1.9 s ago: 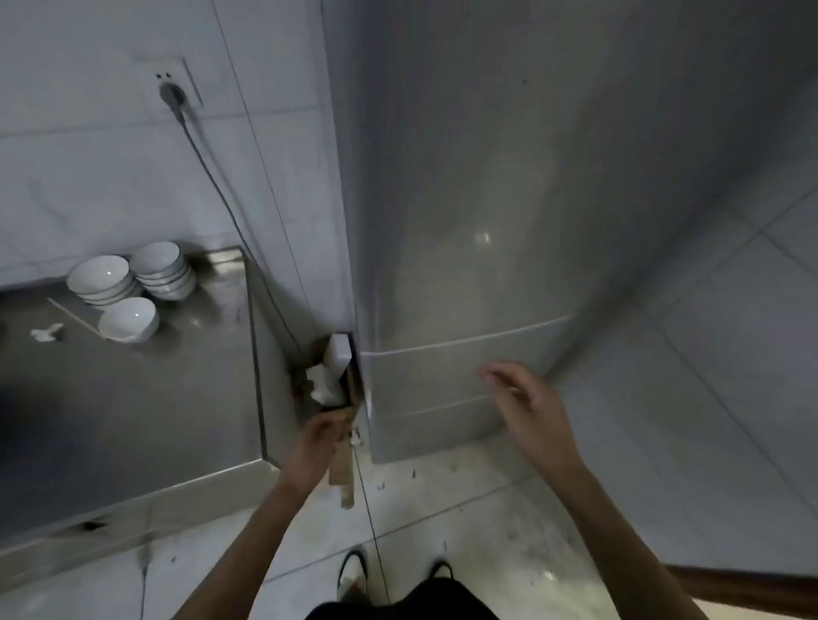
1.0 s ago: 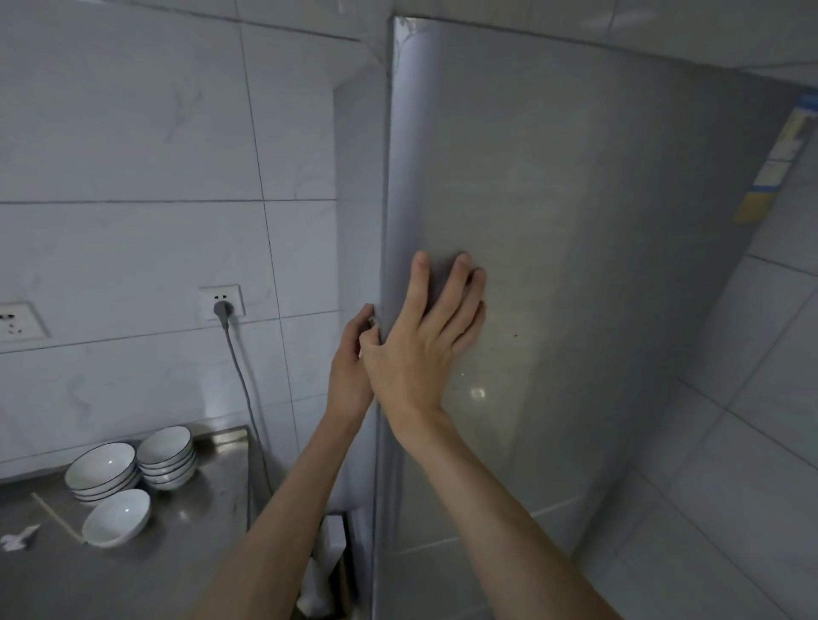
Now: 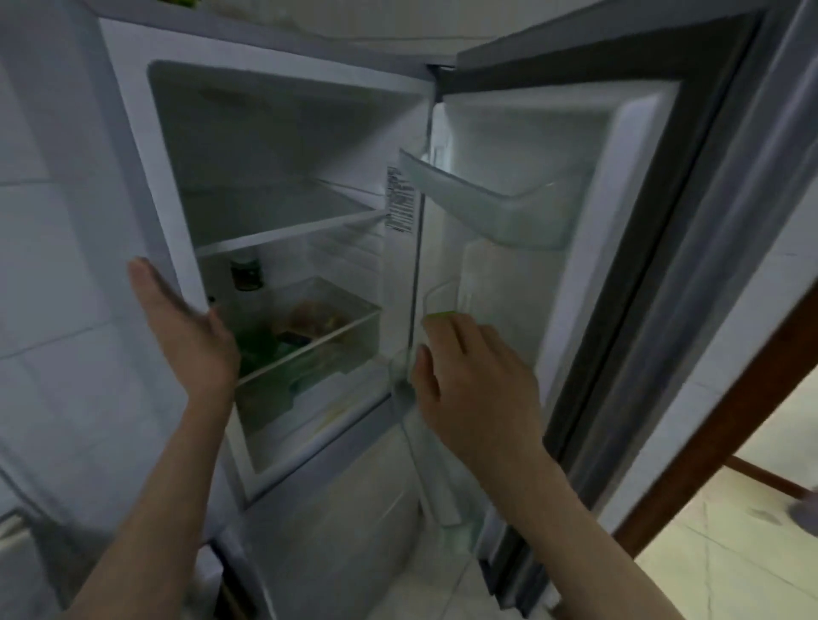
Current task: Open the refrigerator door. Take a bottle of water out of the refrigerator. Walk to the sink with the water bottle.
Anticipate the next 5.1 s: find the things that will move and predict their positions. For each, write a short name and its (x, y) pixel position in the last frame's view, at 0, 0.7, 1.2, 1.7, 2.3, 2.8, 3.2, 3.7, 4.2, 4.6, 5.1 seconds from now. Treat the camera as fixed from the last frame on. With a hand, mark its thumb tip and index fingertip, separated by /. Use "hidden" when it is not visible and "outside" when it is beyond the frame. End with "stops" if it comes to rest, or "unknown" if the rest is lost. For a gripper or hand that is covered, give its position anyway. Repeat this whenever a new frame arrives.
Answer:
silver upper refrigerator door: (562, 294) (586, 276) (484, 255) (484, 255) (484, 255) (484, 255) hidden hidden hidden hidden hidden
clear water bottle with white and green cap: (247, 271) (247, 271) (256, 259) (263, 275) (279, 298) outside hidden hidden hidden hidden hidden
left hand: (207, 296)/(140, 269) (293, 348)/(295, 314) (273, 266)/(251, 264) (269, 266)/(262, 270) (304, 314)/(277, 310) unknown
right hand: (434, 344)/(433, 329) (558, 303)/(596, 322) (403, 267)/(407, 258) (388, 262)/(410, 227) (377, 311)/(380, 286) unknown

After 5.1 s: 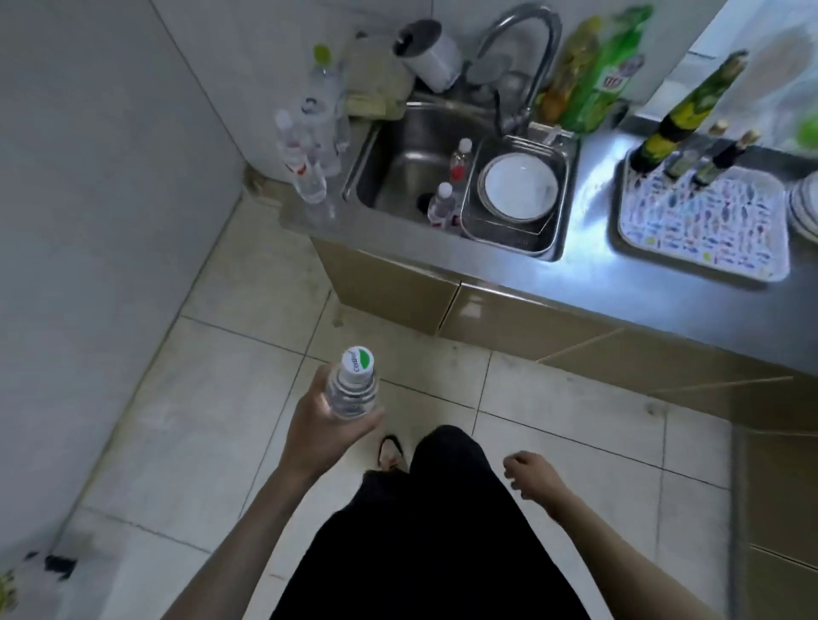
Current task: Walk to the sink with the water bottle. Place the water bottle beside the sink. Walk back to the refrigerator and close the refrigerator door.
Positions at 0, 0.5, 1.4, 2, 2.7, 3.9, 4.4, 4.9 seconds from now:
clear water bottle with white and green cap: (351, 386) (340, 210) (326, 201) (327, 200) hidden hidden hidden hidden
left hand: (383, 415)/(356, 379) (367, 219)/(343, 191) (351, 197)/(320, 192) (347, 257)/(345, 262) (567, 409)/(553, 409) outside outside unknown
right hand: (514, 475)/(512, 480) (458, 310)/(458, 318) (421, 310)/(419, 309) (427, 334)/(423, 336) (434, 553)/(425, 543) outside outside outside

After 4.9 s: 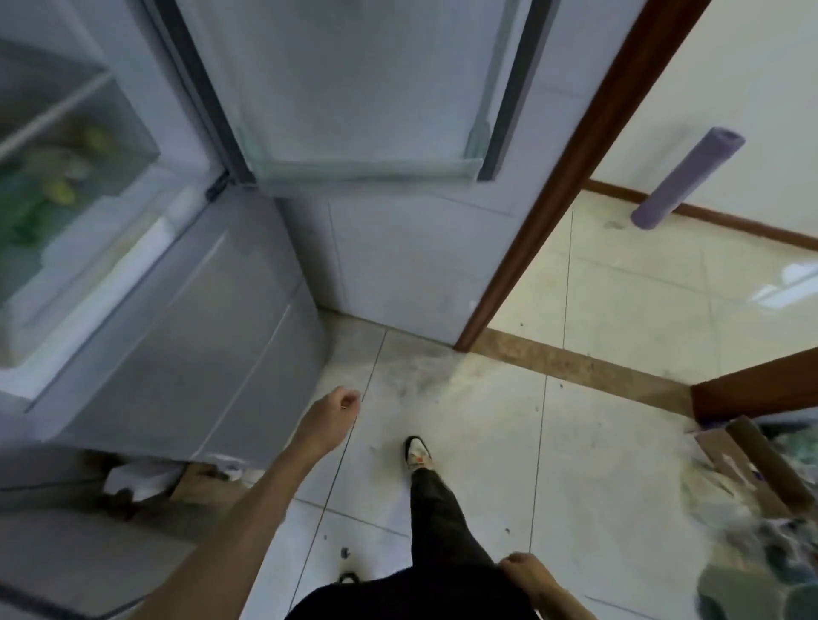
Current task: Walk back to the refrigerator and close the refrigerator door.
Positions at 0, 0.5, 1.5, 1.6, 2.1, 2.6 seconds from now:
silver upper refrigerator door: (371, 70) outside outside outside outside outside
left hand: (355, 410)/(355, 409) (457, 191)/(449, 172) outside unknown
right hand: (506, 578)/(504, 595) (502, 263)/(493, 268) (253, 111)/outside outside unknown

